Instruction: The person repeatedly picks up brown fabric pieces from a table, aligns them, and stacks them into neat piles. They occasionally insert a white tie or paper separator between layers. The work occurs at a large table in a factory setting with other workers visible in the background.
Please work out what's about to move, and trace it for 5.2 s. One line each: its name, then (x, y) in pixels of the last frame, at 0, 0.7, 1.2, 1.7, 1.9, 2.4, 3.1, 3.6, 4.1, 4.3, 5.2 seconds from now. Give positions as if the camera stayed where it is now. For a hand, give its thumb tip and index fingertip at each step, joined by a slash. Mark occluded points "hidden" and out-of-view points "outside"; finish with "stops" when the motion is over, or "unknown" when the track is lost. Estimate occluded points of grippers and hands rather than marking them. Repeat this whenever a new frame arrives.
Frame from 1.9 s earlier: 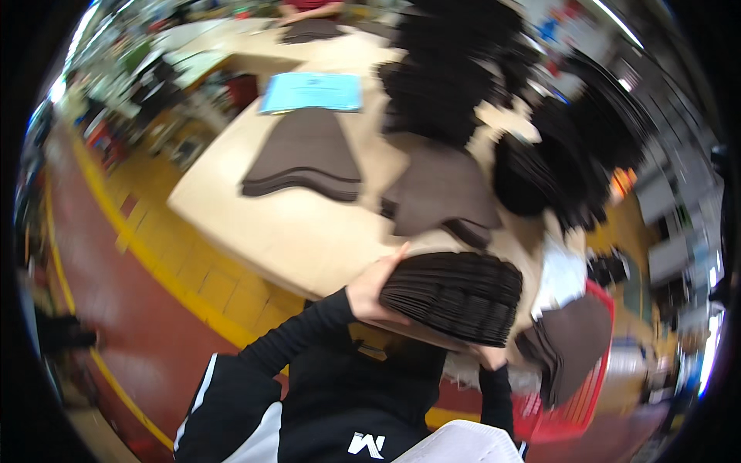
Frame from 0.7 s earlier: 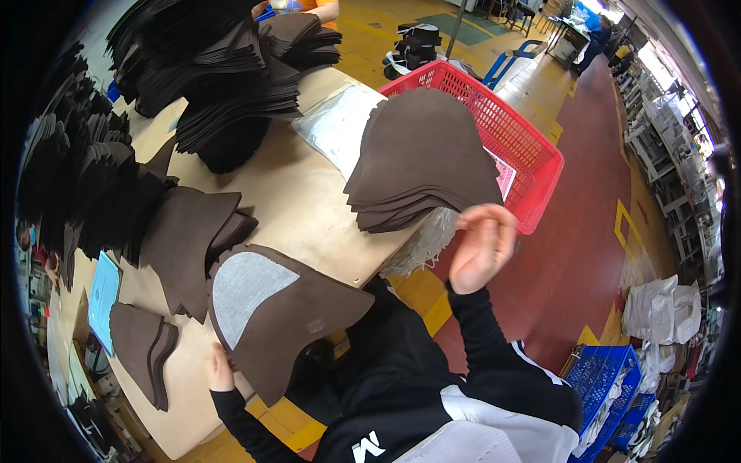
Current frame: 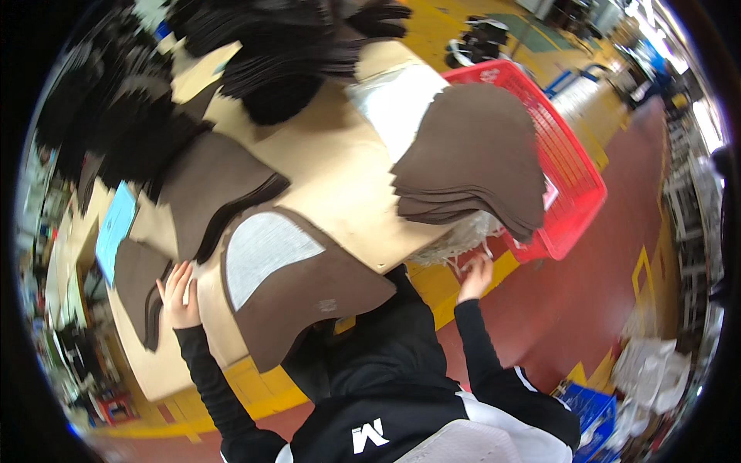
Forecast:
stack of brown fabric pieces with grey patch: (295, 281) (295, 281) (295, 281) (309, 300) (320, 320) (323, 324) (280, 320) (248, 322) (232, 329) stops
white tie strip: (477, 252) (329, 407) (300, 275) (315, 295) (331, 318) (337, 325) (307, 314) (190, 344) (206, 336) (219, 324) (214, 323)
left hand: (191, 281)/(189, 266) (304, 440)/(320, 423) (242, 310)/(244, 301) (258, 326)/(260, 322) (266, 343)/(275, 339) (284, 352)/(286, 340) (254, 342)/(254, 326) (234, 325)/(233, 322) (190, 338)/(186, 334) (229, 321)/(221, 299) (228, 322)/(234, 313)
right hand: (475, 258)/(474, 254) (350, 406)/(341, 401) (366, 226)/(362, 224) (394, 275)/(378, 261) (402, 285)/(389, 275) (383, 283)/(376, 296) (355, 256)/(343, 267) (327, 231)/(302, 248) (332, 178)/(342, 184) (237, 302)/(260, 306) (203, 322)/(211, 324)

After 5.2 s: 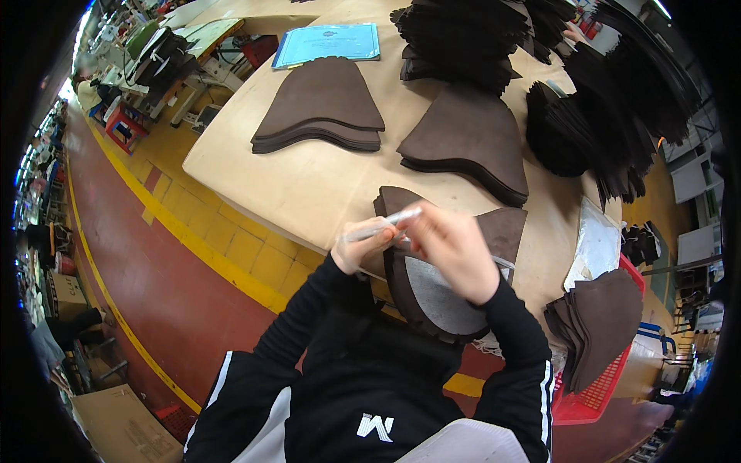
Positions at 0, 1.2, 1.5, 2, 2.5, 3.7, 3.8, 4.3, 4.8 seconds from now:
stack of brown fabric pieces with grey patch: (446, 278) (446, 278) (446, 278) (446, 278) (446, 278) (446, 278) (446, 278) (453, 261) (325, 226)
white tie strip: (391, 222) (422, 254) (414, 250) (388, 238) (380, 243) (387, 248) (388, 250) (433, 254) (330, 243)
left hand: (390, 231)/(398, 230) (385, 224)/(389, 227) (377, 223)/(386, 227) (385, 242)/(394, 233) (378, 242)/(382, 242) (367, 238)/(368, 238) (369, 236)/(371, 236) (398, 254)/(382, 232) (262, 238)/(292, 221)
right hand: (411, 219)/(405, 225) (396, 302)/(417, 305) (379, 303)/(387, 305) (363, 160)/(357, 177) (397, 252)/(399, 247) (418, 271)/(417, 262) (417, 272)/(417, 263) (522, 274)/(512, 258) (377, 258)/(401, 142)

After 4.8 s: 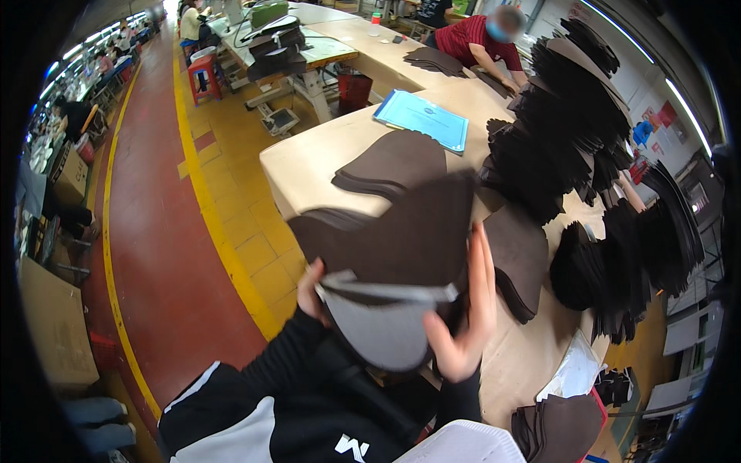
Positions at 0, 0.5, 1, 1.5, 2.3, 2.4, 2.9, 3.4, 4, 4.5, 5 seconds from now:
stack of brown fabric pieces with grey patch: (388, 275) (293, 167) (294, 159) stops
white tie strip: (376, 291) (289, 149) (275, 148) stops
thick stack of brown fabric pieces: (564, 428) (564, 428) (564, 428) (564, 428) (564, 428) (564, 428) (547, 428) (535, 426) (515, 390) (477, 350) (500, 318)
low pile of brown fabric pieces: (394, 162) (394, 162) (394, 162) (400, 175) (392, 180) (384, 169) (433, 186) (423, 190) stops
left hand: (311, 258)/(340, 257) (265, 150)/(273, 157) (335, 135)/(327, 112) (382, 156)/(359, 154) (382, 152)/(385, 163) (362, 146)/(363, 153) (424, 220)/(429, 204) (557, 379)/(569, 370) (506, 350)/(511, 336) (468, 321)/(495, 262) (481, 313)/(500, 283)
right hand: (430, 316)/(483, 241) (455, 353)/(461, 333) (464, 363)/(469, 351) (466, 354)/(467, 349) (484, 373)/(495, 362) (522, 402)/(540, 396) (525, 462)/outside (508, 449)/(517, 454) (489, 434)/(509, 430) (497, 376)/(550, 372) (502, 352)/(533, 342)

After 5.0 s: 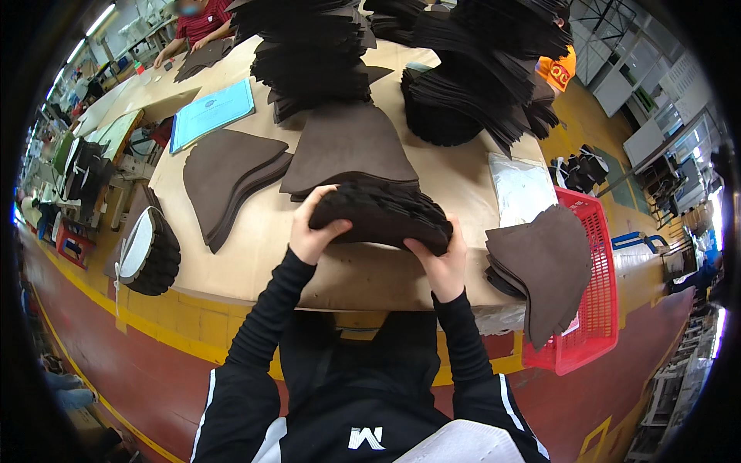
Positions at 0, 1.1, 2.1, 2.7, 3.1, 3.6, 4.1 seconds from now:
thick stack of brown fabric pieces: (380, 215) (358, 240) (235, 165) (231, 172) (234, 203) (279, 266) (363, 245)
low pile of brown fabric pieces: (229, 177) (229, 177) hidden (224, 230) (226, 210) (228, 184) (228, 184)
left hand: (350, 230)/(340, 190) (297, 262)/(297, 233) (246, 219)/(198, 182) (215, 212)/(185, 188) (210, 248)/(198, 233) (255, 311)/(226, 281) (322, 281)/(291, 226)
right hand: (408, 244)/(429, 209) (400, 251)/(409, 225) (276, 179)/(258, 132) (255, 150)/(259, 154) (254, 209)/(253, 195) (321, 273)/(318, 243) (398, 266)/(424, 211)

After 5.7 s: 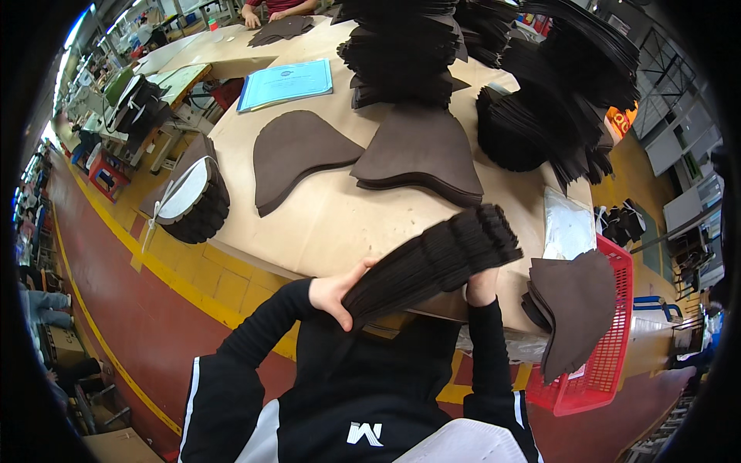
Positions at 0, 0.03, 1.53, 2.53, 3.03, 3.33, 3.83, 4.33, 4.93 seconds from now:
thick stack of brown fabric pieces: (428, 264) (426, 257) (387, 207) (394, 207) (401, 208) (402, 206) (402, 206) (402, 210) (393, 214)
left hand: (347, 331)/(384, 286) (348, 333)/(387, 291) (395, 288)/(389, 235) (393, 294)/(380, 235) (395, 296)/(376, 232) (396, 297)/(376, 231) (396, 299)/(375, 230) (385, 303)/(382, 252) (391, 294)/(387, 251)
right hand: (460, 262)/(472, 230) (460, 259)/(471, 227) (416, 228)/(435, 196) (421, 220)/(444, 195) (425, 223)/(429, 209) (414, 232)/(433, 210) (417, 232)/(432, 210) (427, 235)/(423, 224) (438, 238)/(465, 217)

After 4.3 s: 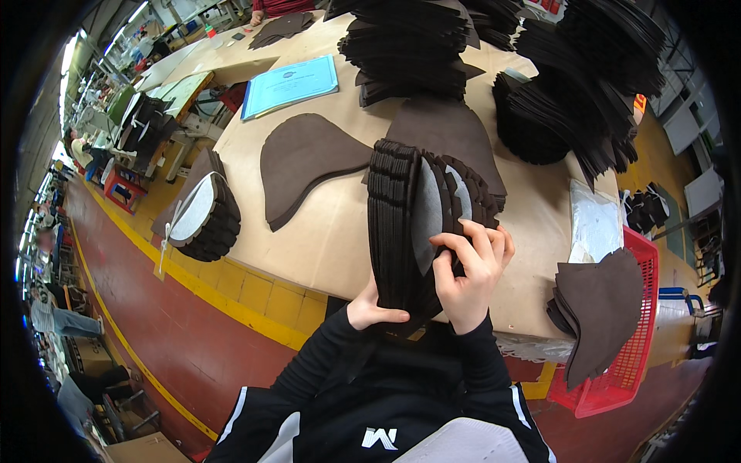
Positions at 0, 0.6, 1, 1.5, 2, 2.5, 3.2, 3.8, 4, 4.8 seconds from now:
thick stack of brown fabric pieces: (419, 223) (411, 226) (408, 228) (403, 229) (417, 228) (417, 225) (419, 225) (421, 227) stops
left hand: (405, 320)/(401, 264) (411, 311)/(406, 265) (403, 311)/(407, 276) (398, 312)/(404, 280) (411, 314)/(410, 273) (414, 317)/(403, 263) (413, 317)/(404, 267) (411, 319)/(404, 268) (412, 320)/(404, 266) (422, 318)/(397, 249)
right hand: (446, 253)/(441, 243) (458, 260)/(487, 236) (449, 267)/(485, 239) (454, 257)/(458, 241) (457, 248)/(462, 229) (448, 247)/(452, 231) (437, 251)/(447, 235) (432, 254)/(442, 241) (439, 253)/(446, 237) (425, 246)/(437, 239)

